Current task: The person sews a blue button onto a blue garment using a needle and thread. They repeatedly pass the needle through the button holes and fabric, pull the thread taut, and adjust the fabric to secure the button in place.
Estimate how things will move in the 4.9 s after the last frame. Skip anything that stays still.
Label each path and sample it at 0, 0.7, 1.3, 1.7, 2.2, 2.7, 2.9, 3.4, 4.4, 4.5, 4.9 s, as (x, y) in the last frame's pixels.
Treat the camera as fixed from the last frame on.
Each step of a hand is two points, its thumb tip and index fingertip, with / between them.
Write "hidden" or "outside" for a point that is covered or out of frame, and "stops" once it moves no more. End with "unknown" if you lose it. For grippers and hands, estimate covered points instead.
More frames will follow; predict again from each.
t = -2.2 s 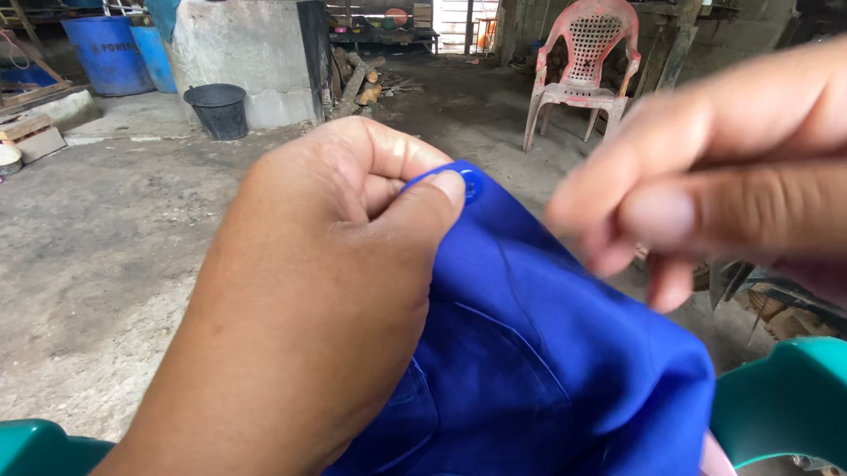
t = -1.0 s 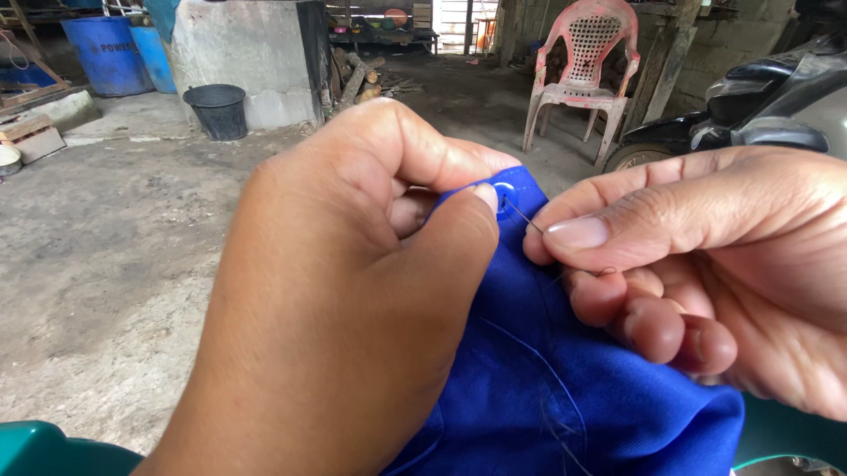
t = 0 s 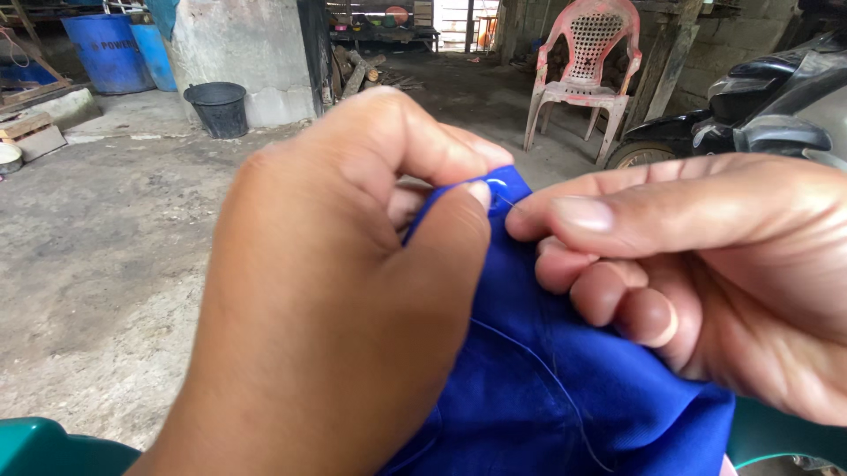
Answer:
blue garment: (549, 377) (553, 353) (576, 352) (575, 349) (574, 351) (576, 353) (579, 352) (576, 344) (561, 368) (561, 369) (574, 356)
blue button: (496, 196) (506, 183) (532, 191) (528, 188) (531, 197) (539, 195) (543, 192) (528, 176) (516, 203) (520, 201) (530, 188)
sewing needle with dark thread: (508, 204) (527, 189) (547, 192) (532, 186) hidden hidden hidden (560, 124) (588, 143) (602, 131) (610, 72)
left hand: (471, 196)/(481, 189) (487, 184)/(497, 173) (512, 189)/(520, 168) (503, 187)/(510, 171) (512, 193)/(525, 177) (520, 196)/(528, 182) (517, 190)/(524, 174) (487, 197)/(501, 169) (517, 231)/(514, 199) (521, 226)/(517, 199) (532, 219)/(516, 204)
right hand: (594, 207)/(549, 226) (600, 93)/(553, 158) (541, 177)/(462, 215) (535, 151)/(452, 190) (533, 183)/(451, 205) (543, 172)/(465, 173) (541, 160)/(468, 163) (565, 139)/(539, 143) (546, 241)/(560, 187) (550, 232)/(573, 193) (587, 170)/(614, 162)

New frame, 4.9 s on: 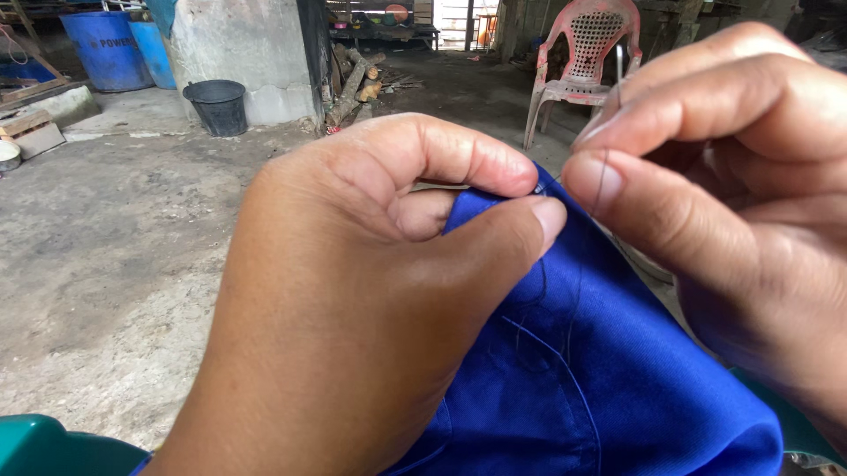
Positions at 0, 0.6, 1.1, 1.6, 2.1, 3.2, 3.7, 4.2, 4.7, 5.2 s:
blue garment: (582, 357) (589, 376) (579, 361) (583, 360) (582, 362) (579, 366) (563, 346) (566, 372) (561, 360) (560, 361)
blue button: (539, 189) (522, 216) (530, 211) (538, 206) (547, 207) (540, 191) (554, 201) (553, 203) (549, 205) (545, 207)
sewing needle with dark thread: (619, 73) (564, 104) (592, 115) (573, 145) (559, 163) (585, 161) hidden hidden hidden hidden
left hand: (541, 219)/(524, 204) (617, 262)/(534, 225) (521, 199)/(521, 207) (490, 232)/(529, 201) (517, 245)/(539, 203) (598, 207)/(546, 189) (442, 114)/(521, 151) (583, 225)/(572, 191) (596, 164)/(587, 180) (581, 141)/(600, 213)
right hand: (595, 171)/(623, 163) (566, 153)/(567, 149) (614, 194)/(620, 187) (612, 130)/(592, 121) (586, 150)/(577, 144) (585, 171)/(572, 156) (570, 180)/(562, 167) (582, 170)/(570, 163) (588, 176)/(581, 164) (617, 166)/(607, 156)

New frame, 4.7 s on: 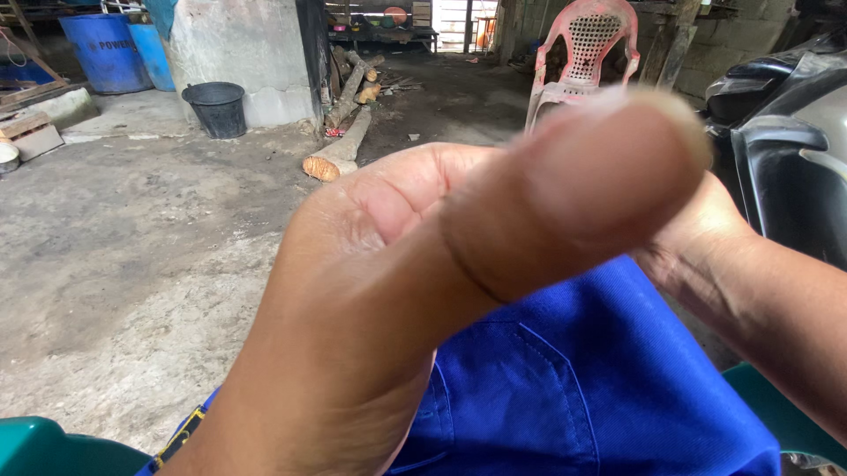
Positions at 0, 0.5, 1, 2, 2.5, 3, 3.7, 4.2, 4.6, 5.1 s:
blue garment: (562, 364) (561, 365) (561, 356) (539, 364) (533, 365) (534, 364) (540, 360) (549, 363) (548, 371) (530, 384)
blue button: (550, 209) (546, 212) (541, 214) (514, 227) (495, 214) (502, 211) (538, 199) (541, 206) (547, 214) (529, 244)
sewing needle with dark thread: hidden hidden hidden (534, 180) (535, 177) (539, 187) (565, 132) (565, 143) (577, 145) hidden
left hand: (597, 172)/(588, 184) (582, 149)/(601, 217) (490, 98)/(538, 196) (492, 67)/(496, 174) (438, 79)/(437, 233) (485, 96)/(471, 240) (498, 208)/(521, 198) (521, 229)/(509, 169) (527, 234)/(512, 166) (519, 256)/(518, 197)
right hand: (588, 178)/(581, 167) (616, 169)/(606, 159) (555, 252)/(549, 228) (568, 186)/(545, 206) (562, 200)/(548, 216) (556, 231)/(541, 236) (598, 153)/(587, 162) (592, 155)/(579, 162) (595, 163)/(584, 166) (619, 144)/(619, 146)

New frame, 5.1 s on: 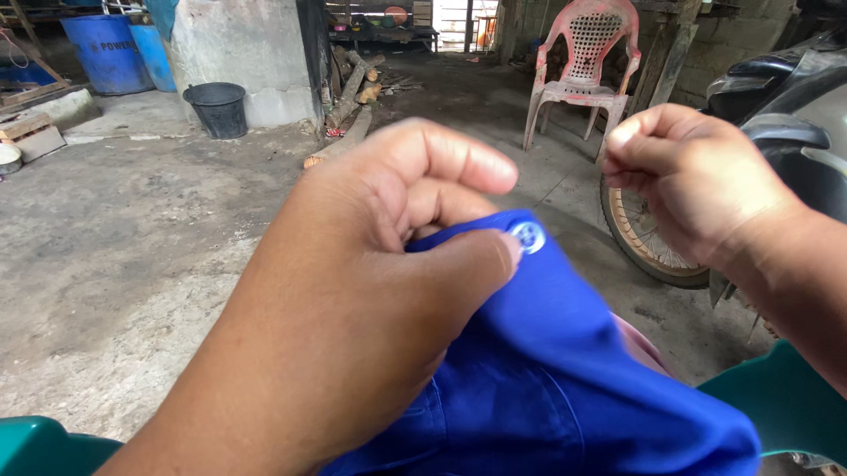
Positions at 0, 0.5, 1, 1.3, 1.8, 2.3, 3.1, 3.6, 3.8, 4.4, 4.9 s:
blue garment: (529, 377) (517, 374) (517, 362) (501, 338) (501, 365) (489, 357) (492, 345) (490, 349) (491, 348) (493, 344) (494, 352)
blue button: (527, 237) (481, 241) (518, 189) (553, 138) (565, 209) (535, 189) (521, 183) (524, 186) (531, 179) (524, 185) (529, 199)
left hand: (517, 248)/(515, 190) (475, 253)/(478, 245) (523, 199)/(522, 191) (507, 136)/(531, 123) (552, 213)/(562, 188) (512, 197)/(525, 181) (492, 188)/(505, 186) (501, 191)/(514, 182) (497, 189)/(521, 179) (493, 195)/(515, 183) (505, 204)/(522, 193)
right hand: (616, 138)/(616, 139) (662, 87)/(652, 98) (683, 59)/(680, 67) (621, 191)/(592, 216) (589, 158)/(565, 109) (575, 203)/(540, 177) (567, 209)/(529, 184) (565, 203)/(536, 181) (567, 198)/(542, 177) (561, 212)/(535, 187) (571, 212)/(556, 189)

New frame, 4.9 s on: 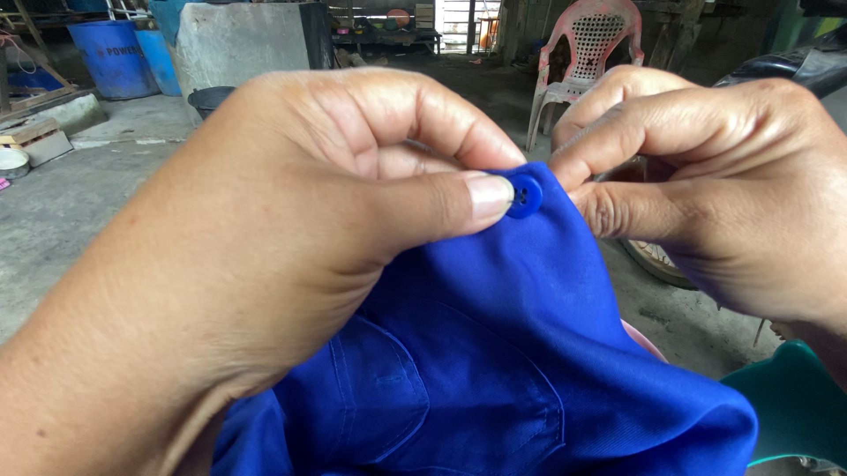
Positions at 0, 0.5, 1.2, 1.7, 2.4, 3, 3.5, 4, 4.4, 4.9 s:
blue garment: (490, 350) (486, 358) (493, 363) (492, 354) (486, 348) (486, 348) (486, 355) (485, 356) (483, 338) (508, 348)
blue button: (524, 196) (522, 205) (515, 221) (485, 211) (468, 215) (457, 202) (468, 226) (461, 220) (467, 182) (490, 197)
sewing needle with dark thread: (511, 202) (509, 215) (504, 243) (465, 228) (440, 239) (433, 232) (447, 259) (438, 252) (462, 193) (485, 203)
left hand: (499, 200)/(518, 190) (488, 204)/(518, 181) (485, 221)/(506, 200) (451, 210)/(472, 181) (437, 209)/(456, 177) (415, 195)/(441, 165) (430, 214)/(453, 188) (427, 210)/(446, 180) (444, 177)/(468, 174) (467, 204)/(477, 209)
right hand: (569, 210)/(554, 186) (575, 235)/(522, 180) (601, 137)/(562, 145) (651, 153)/(548, 136) (539, 234)/(488, 203) (523, 260)/(484, 272) (518, 223)/(479, 232) (539, 216)/(543, 229) (529, 223)/(516, 248) (637, 104)/(594, 79)

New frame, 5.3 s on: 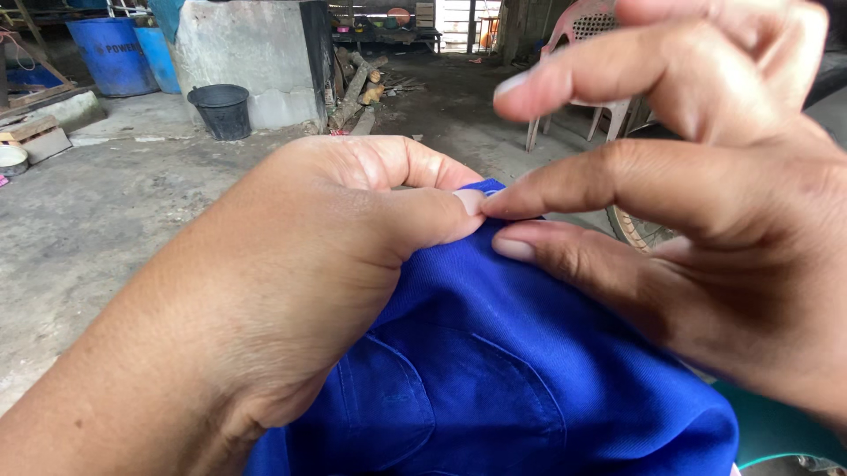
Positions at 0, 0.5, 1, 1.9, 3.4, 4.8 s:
blue button: (490, 194) (492, 214) (491, 218) (489, 223) (487, 219) (494, 214)
sewing needle with dark thread: (486, 210) (492, 219) (490, 184) (488, 120) (503, 184) hidden
left hand: (468, 217)/(486, 219) (476, 218)/(488, 230) (461, 226)/(475, 224) (466, 227)/(462, 236) (469, 231)/(474, 242) (479, 216)/(476, 226)
right hand: (517, 264)/(510, 203) (511, 242)/(527, 218) (559, 206)/(579, 171) (524, 235)/(487, 173) (520, 257)/(533, 232) (525, 223)/(532, 197)

